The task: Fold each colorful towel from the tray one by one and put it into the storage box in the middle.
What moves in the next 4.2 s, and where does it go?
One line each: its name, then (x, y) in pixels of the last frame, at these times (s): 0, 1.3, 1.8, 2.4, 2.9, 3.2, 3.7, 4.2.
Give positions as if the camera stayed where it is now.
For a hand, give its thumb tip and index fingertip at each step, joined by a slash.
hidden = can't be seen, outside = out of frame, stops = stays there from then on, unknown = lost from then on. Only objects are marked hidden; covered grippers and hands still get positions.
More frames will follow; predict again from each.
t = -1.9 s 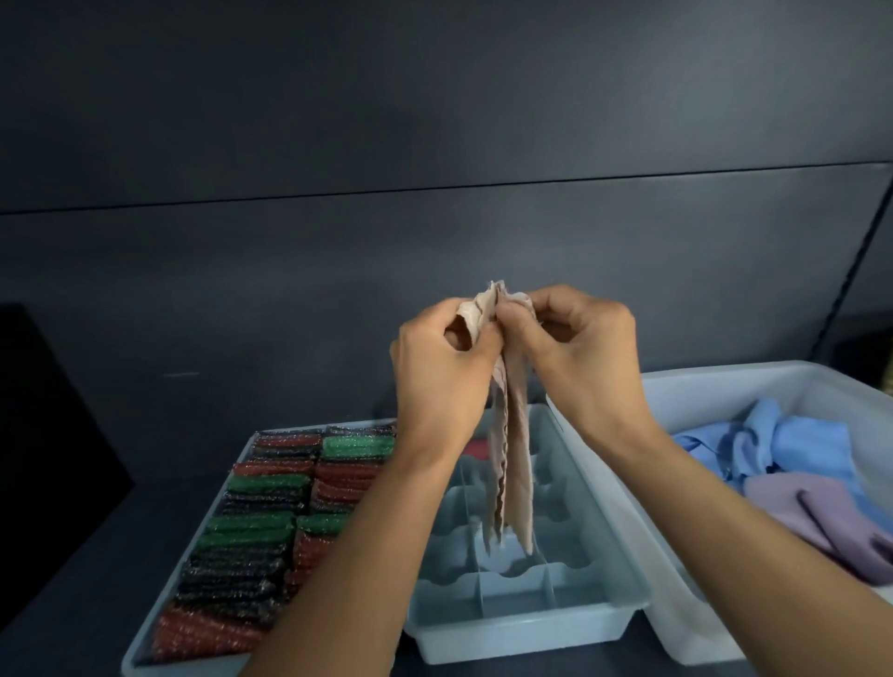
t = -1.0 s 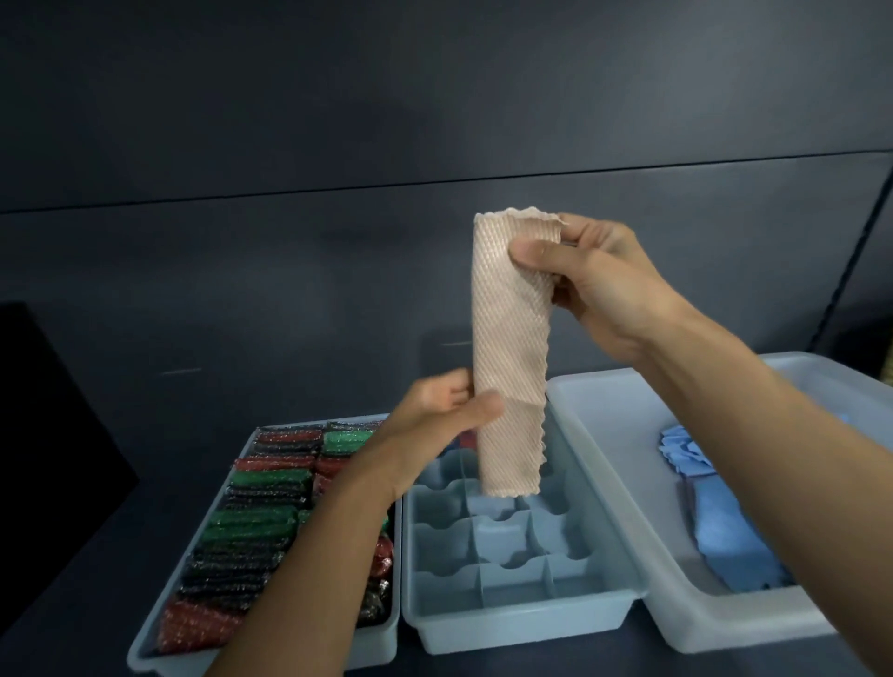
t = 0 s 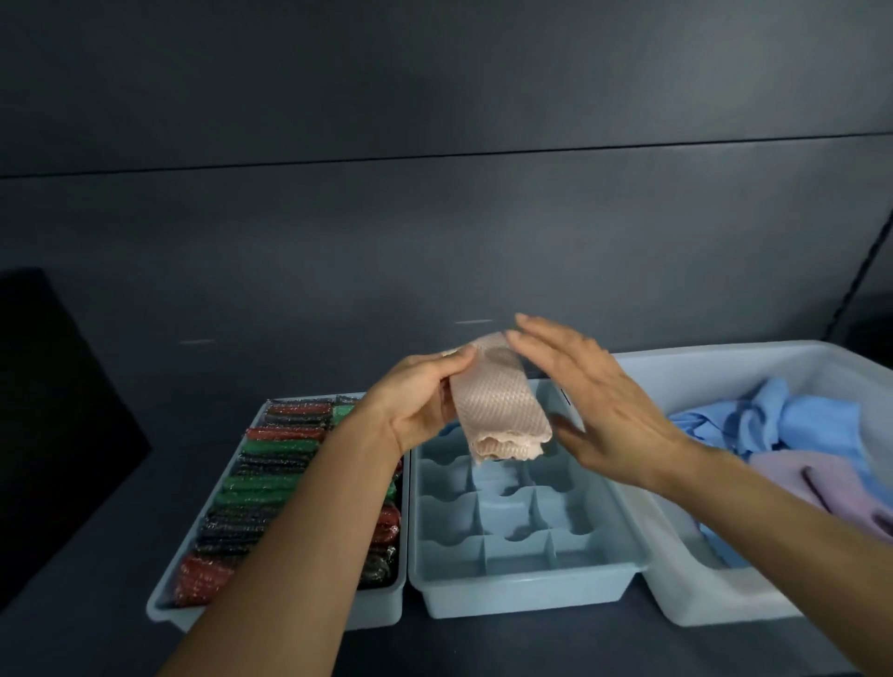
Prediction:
beige towel: (497, 399) (506, 411) (519, 390) (518, 391) (532, 406) (536, 417) (534, 418) hidden
blue towel: (712, 424) (712, 424) (712, 424) (712, 424) (712, 424) (712, 424) (742, 403) (698, 380)
left hand: (478, 354)/(492, 362) (490, 399)/(496, 396) (495, 393)/(511, 374) (503, 404)/(517, 383) (520, 407)/(522, 402) (516, 410)/(519, 397) (514, 412)/(526, 417) (619, 374)/(610, 347)
right hand: (562, 419)/(509, 333) (545, 372)/(517, 365) (532, 391)/(519, 372) (535, 395)/(527, 371) (570, 358)/(564, 338) (668, 383)/(660, 383) (684, 430)/(689, 430) (678, 342)/(681, 341)

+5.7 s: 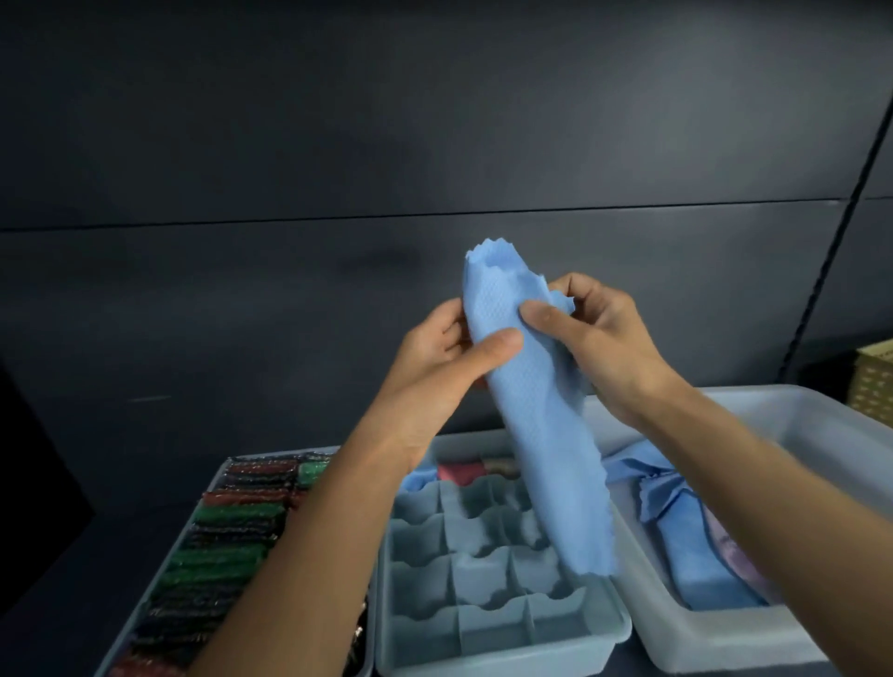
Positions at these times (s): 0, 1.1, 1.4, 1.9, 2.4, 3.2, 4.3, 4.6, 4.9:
blue towel: (541, 405) (558, 474) (538, 485) (505, 513) (439, 531) (419, 529) (434, 526) (415, 490) (423, 474)
left hand: (510, 333)/(507, 312) (504, 409)/(502, 396) (467, 414)/(478, 401) (475, 389)/(482, 385) (452, 362)/(474, 353) (447, 407)/(429, 411) (454, 385)/(456, 380) (397, 335)/(409, 343) (400, 338)/(415, 344)
right hand: (520, 307)/(545, 316) (558, 316)/(512, 324) (562, 326)/(533, 329) (492, 368)/(488, 355) (454, 377)/(451, 377) (517, 363)/(500, 344) (453, 372)/(474, 393) (506, 371)/(525, 369) (479, 389)/(479, 370)

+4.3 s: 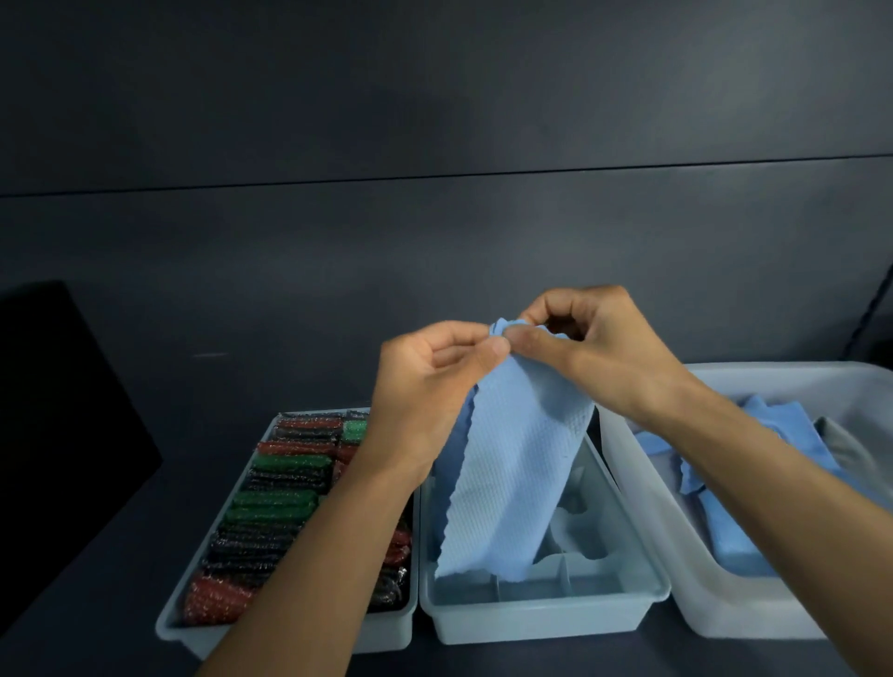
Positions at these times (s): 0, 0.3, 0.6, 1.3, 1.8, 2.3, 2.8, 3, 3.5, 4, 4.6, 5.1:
blue towel: (509, 447) (484, 412) (489, 403) (506, 417) (518, 362) (502, 428) (492, 442) (498, 445) (512, 421) (507, 456) (495, 421) (462, 425)
left hand: (500, 344)/(502, 339) (445, 292)/(455, 301) (447, 296)/(461, 304) (498, 313)/(510, 321) (532, 380)/(524, 374) (482, 402)/(495, 418) (479, 397)/(491, 410) (481, 395)/(500, 408) (498, 412)/(499, 399) (497, 416)/(511, 440) (469, 425)/(483, 403) (439, 436)/(446, 407)
right hand: (501, 330)/(521, 351) (556, 329)/(574, 329) (526, 348)/(524, 331) (521, 292)/(532, 343) (518, 280)/(504, 285) (534, 367)/(520, 357) (563, 468)/(488, 411) (535, 436)/(487, 418) (519, 404)/(505, 396) (545, 429)/(509, 443) (506, 417)/(492, 397) (470, 435)/(468, 411)

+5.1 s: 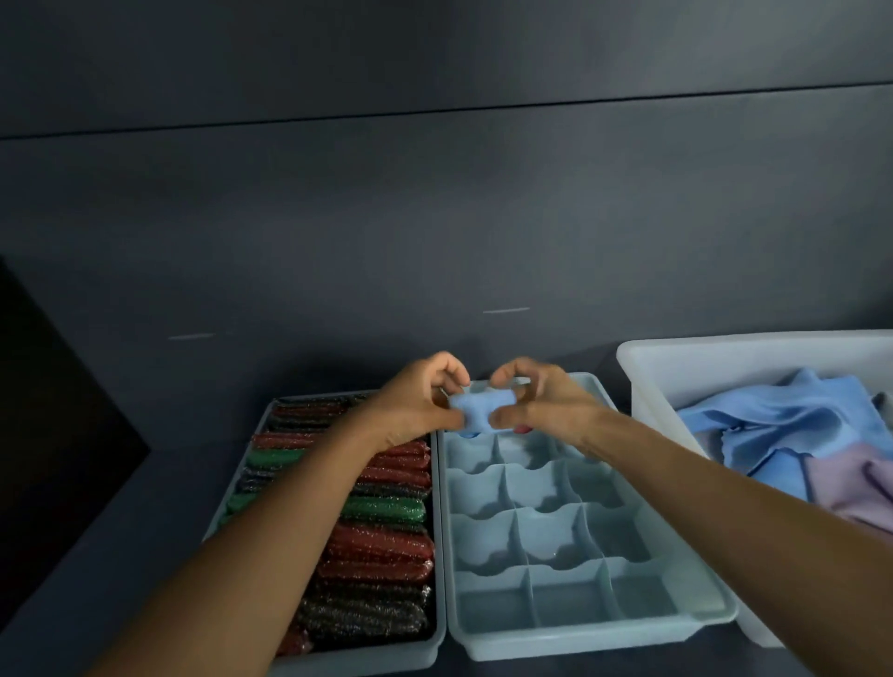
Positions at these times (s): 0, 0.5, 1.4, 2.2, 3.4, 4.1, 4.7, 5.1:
blue towel: (483, 409) (470, 450) hidden hidden (528, 527) stops
blue towel: (774, 419) (774, 419) (774, 419) (713, 324) (610, 430) (608, 476) (567, 425) (572, 410)
left hand: (459, 424)/(467, 392) (459, 440)/(473, 416) (587, 429)/(581, 413) (651, 326)/(573, 304) (546, 323)/(540, 343) (544, 312)/(562, 323) (515, 288)/(509, 306) (517, 287)/(519, 292)
right hand: (495, 423)/(491, 396) (480, 458)/(485, 441) (699, 367)/(683, 354) (708, 250)/(694, 254) (652, 285)/(630, 258) (597, 329)/(614, 344) (626, 339)/(682, 346) (625, 313)/(602, 308)

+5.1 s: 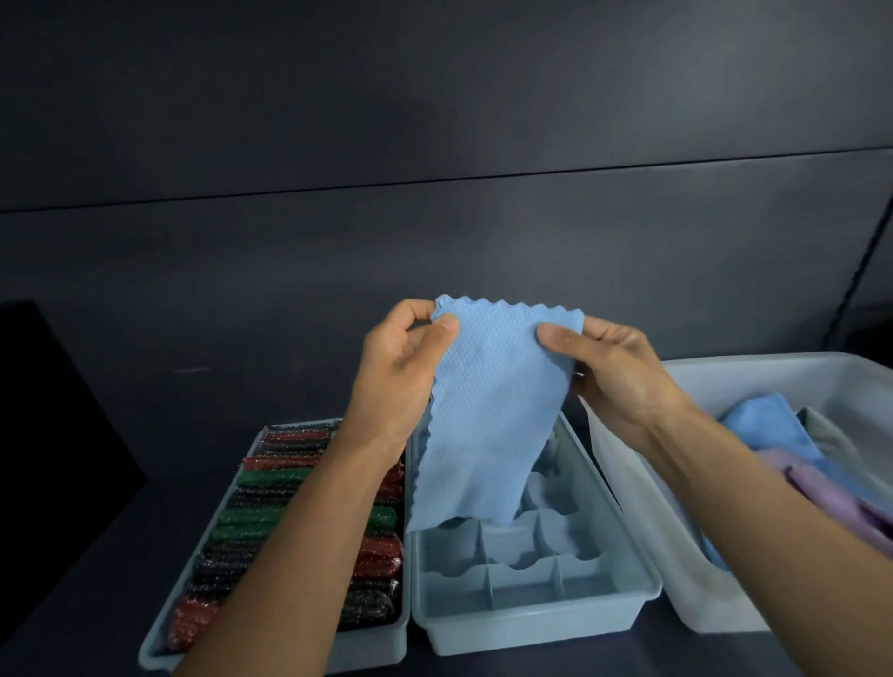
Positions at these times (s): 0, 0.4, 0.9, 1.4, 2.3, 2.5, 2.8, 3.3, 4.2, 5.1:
blue towel: (491, 408) (506, 416) (511, 395) (487, 400) (485, 443) (493, 424) (496, 430) (495, 450) (485, 428) (483, 468)
left hand: (454, 318)/(458, 322) (477, 330)/(461, 338) (478, 315)/(467, 302) (481, 378)/(487, 409) (452, 395)/(480, 413) (451, 378)/(500, 412) (476, 409)/(484, 397) (483, 422)/(498, 436) (467, 427)/(459, 425) (462, 447)/(470, 437)
right hand: (539, 336)/(527, 333) (525, 320)/(555, 358) (503, 308)/(504, 315) (503, 318)/(499, 310) (502, 424)/(472, 417) (498, 410)/(497, 412) (506, 407)/(487, 391) (525, 415)/(496, 424) (492, 418)/(485, 420) (495, 466)/(492, 460)

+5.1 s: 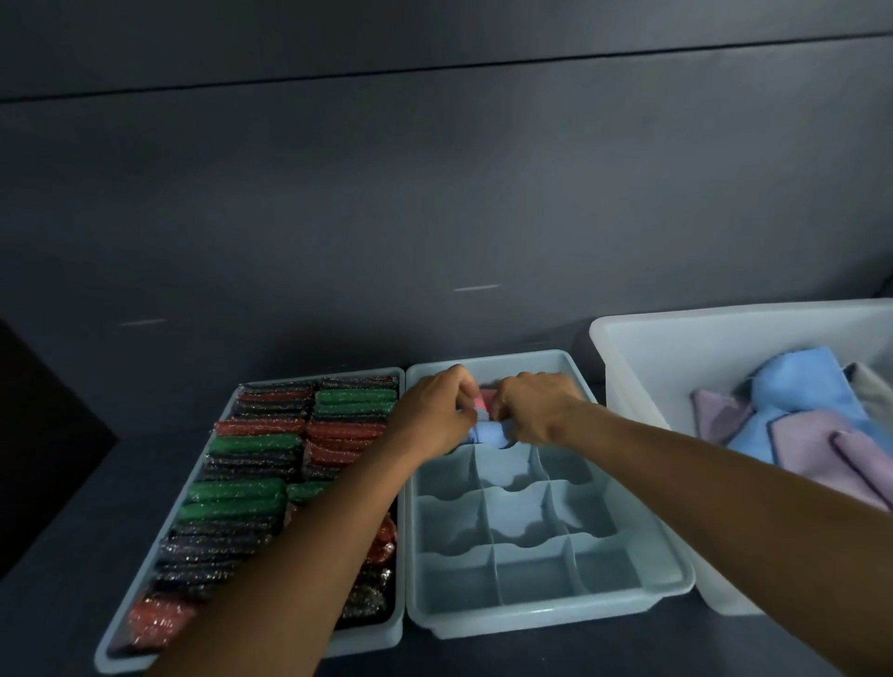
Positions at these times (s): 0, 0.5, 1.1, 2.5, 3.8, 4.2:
blue towel: (754, 438) (771, 500) (708, 355) (565, 459) (523, 409) (537, 420)
left hand: (465, 408)/(473, 397) (573, 406)/(569, 397) (641, 379)/(582, 328) (523, 333)/(511, 294) (527, 311)/(529, 287) (512, 319)/(512, 287)
right hand: (501, 428)/(498, 420) (729, 426)/(683, 418) (679, 314)/(710, 312) (597, 255)/(627, 270) (584, 211)/(514, 276) (548, 284)/(527, 294)

